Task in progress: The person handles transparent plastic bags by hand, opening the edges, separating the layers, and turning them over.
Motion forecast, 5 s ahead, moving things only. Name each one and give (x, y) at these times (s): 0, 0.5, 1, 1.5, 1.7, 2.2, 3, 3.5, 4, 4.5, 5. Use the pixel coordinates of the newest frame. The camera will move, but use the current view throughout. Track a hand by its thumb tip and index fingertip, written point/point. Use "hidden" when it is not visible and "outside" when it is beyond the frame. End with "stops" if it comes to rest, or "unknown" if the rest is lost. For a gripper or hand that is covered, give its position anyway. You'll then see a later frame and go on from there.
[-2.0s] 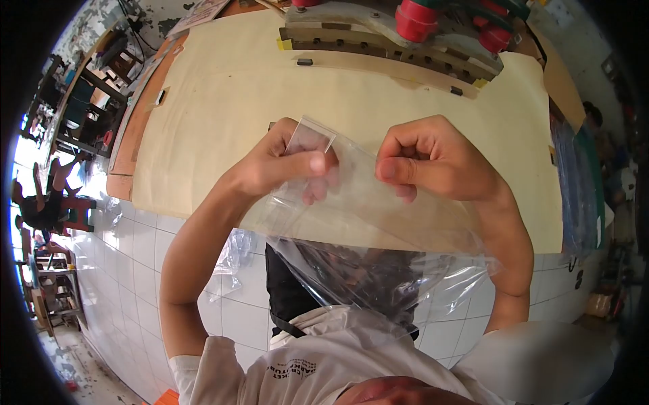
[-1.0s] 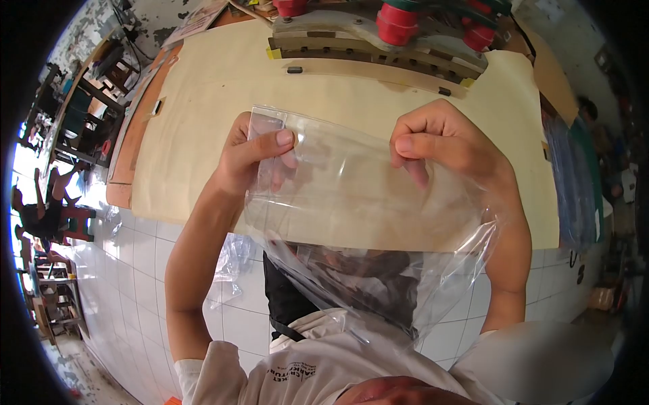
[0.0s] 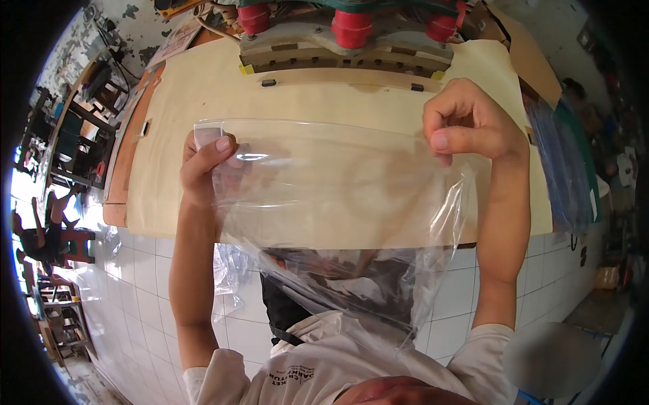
clear plastic bag: (345, 221) (316, 217) (316, 218) (318, 211) (319, 211) (320, 211) (329, 220) stops
left hand: (220, 140)/(226, 153) (160, 150)/(169, 164) (152, 156)/(163, 166) (157, 154)/(166, 170) (159, 153)/(166, 169) (164, 151)/(170, 170) (191, 148)/(193, 166) (192, 149)/(194, 166) stops
right hand: (440, 147)/(448, 152) (441, 141)/(429, 128) (439, 127)/(434, 134) (432, 114)/(431, 115) (435, 108)/(434, 115) (426, 107)/(424, 113) (425, 124)/(416, 121) (423, 122)/(416, 119) (429, 101)/(421, 114) (418, 116)/(418, 123) (418, 119)/(420, 126)

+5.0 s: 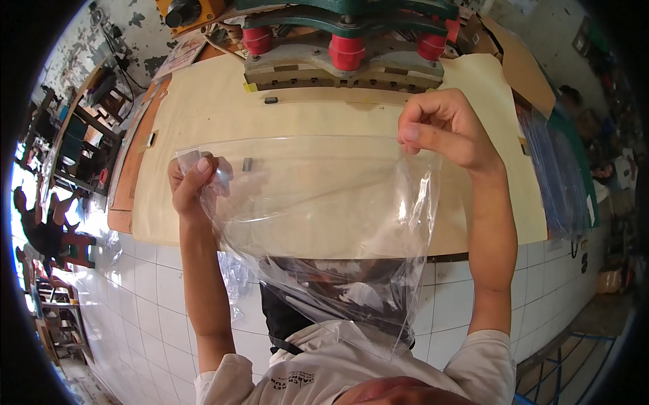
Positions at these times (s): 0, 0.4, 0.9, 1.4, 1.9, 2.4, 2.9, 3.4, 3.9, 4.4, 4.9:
clear plastic bag: (324, 231) (326, 233) (330, 221) (349, 209) (346, 209) (338, 205) (322, 209) (370, 275) (378, 337) (361, 238) (359, 236)
left hand: (204, 161)/(200, 180) (208, 162)/(209, 179) (215, 158)/(244, 158) (252, 173)/(252, 159) (248, 171)/(246, 155) (238, 156)/(238, 145) (212, 143)/(215, 133) (42, 125)/(66, 84) (251, 315)/(238, 323) (295, 319)/(289, 312) (332, 341)/(302, 315)
right hand: (405, 135)/(407, 142) (403, 145)/(405, 148) (406, 128)/(411, 134) (440, 103)/(443, 113) (437, 104)/(441, 114) (421, 97)/(421, 103) (410, 109)/(405, 115) unknown

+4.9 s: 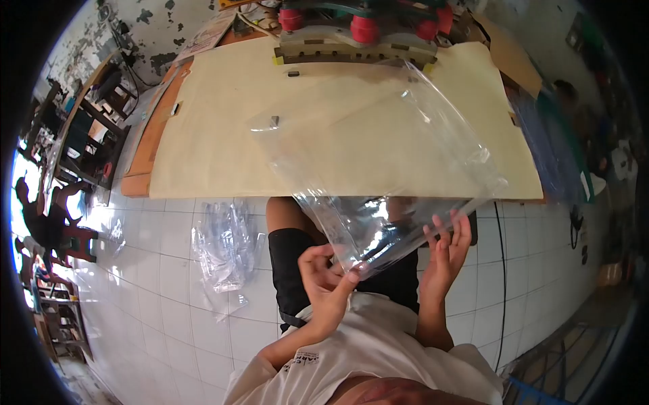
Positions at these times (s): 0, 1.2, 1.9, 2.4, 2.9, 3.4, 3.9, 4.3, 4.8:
clear plastic bag: (377, 167) (376, 174) (356, 181) (354, 173) (356, 176) (359, 177) (367, 179) (360, 177) (350, 186)
left hand: (355, 274)/(326, 247) (314, 302)/(300, 279) (370, 223)/(392, 199) (421, 205)/(434, 162) (424, 215)/(443, 165) (426, 226)/(440, 166) (424, 236)/(448, 195) (422, 242)/(443, 194) (418, 263)/(441, 200)
right hand: (445, 239)/(463, 213) (464, 196)/(473, 174) (445, 199)/(461, 171) (437, 202)/(457, 173) (439, 211)/(458, 183) (445, 213)/(453, 194) (458, 207)/(465, 193) (450, 218)/(457, 192) (470, 224)/(425, 160)

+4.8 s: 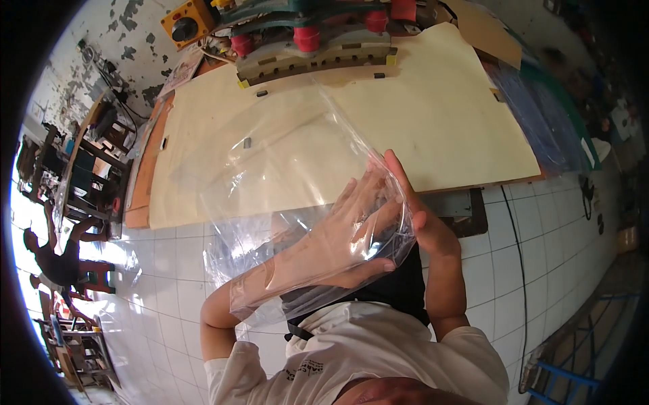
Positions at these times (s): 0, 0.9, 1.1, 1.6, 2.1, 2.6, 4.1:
clear plastic bag: (302, 197) (306, 182) (328, 176) (352, 179) (369, 180) (400, 170) (378, 200)
left hand: (389, 265)/(400, 197) (355, 217)/(349, 167) (303, 221)/(274, 175) (312, 264)/(349, 221) (372, 257)/(370, 196) (429, 360)/(453, 328) (246, 150)/(282, 139)
right hand: (431, 220)/(385, 157) (441, 158)/(442, 148) (462, 128)/(461, 116) (439, 75)/(432, 51) (400, 248)/(391, 218) (401, 154)/(389, 112) (296, 173)/(276, 166)

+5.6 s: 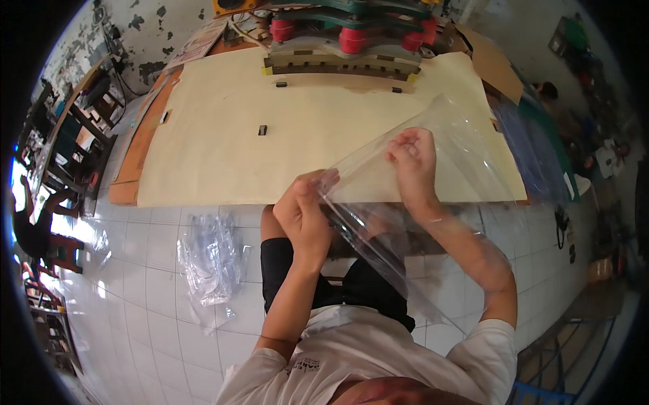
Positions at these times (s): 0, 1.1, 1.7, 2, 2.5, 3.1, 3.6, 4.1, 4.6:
clear plastic bag: (431, 208) (362, 241) (374, 246) (368, 252) (367, 261) (366, 258) (367, 267) (362, 256) (364, 245)
left hand: (298, 179)/(329, 175) (310, 142)/(328, 146) (303, 272)/(357, 188) (325, 322)/(359, 186) (341, 296)/(351, 164) (372, 278)/(352, 150) (369, 255)/(367, 151) (340, 166)/(371, 138) (370, 181)/(376, 172)
right hand: (392, 143)/(398, 132) (369, 173)/(316, 155) (351, 293)/(320, 240) (343, 299)/(338, 220) (412, 319)/(357, 196) (467, 252)/(366, 172) (416, 205)/(338, 186) (413, 179)/(350, 200) (400, 174)/(331, 196)

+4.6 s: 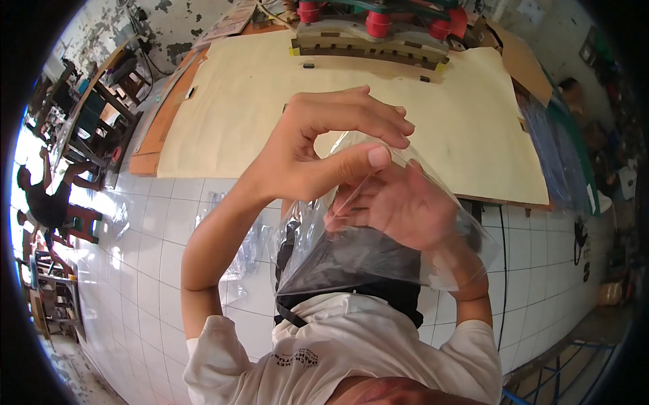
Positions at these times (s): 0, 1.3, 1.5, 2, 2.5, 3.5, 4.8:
clear plastic bag: (375, 223) (374, 161) (373, 170) (377, 179) (421, 183) (428, 187) (399, 208)
left hand: (384, 153)/(393, 148) (291, 54)/(299, 60) (287, 59)/(294, 65) (266, 82)/(276, 87) (316, 162)/(319, 150) (377, 93)/(375, 92) (391, 139)/(391, 128)
right hand: (419, 154)/(346, 169) (517, 166)/(471, 163) (474, 234)/(461, 223) (495, 234)/(490, 231) (543, 163)/(530, 164) (541, 192)/(540, 191) (417, 138)/(420, 131)

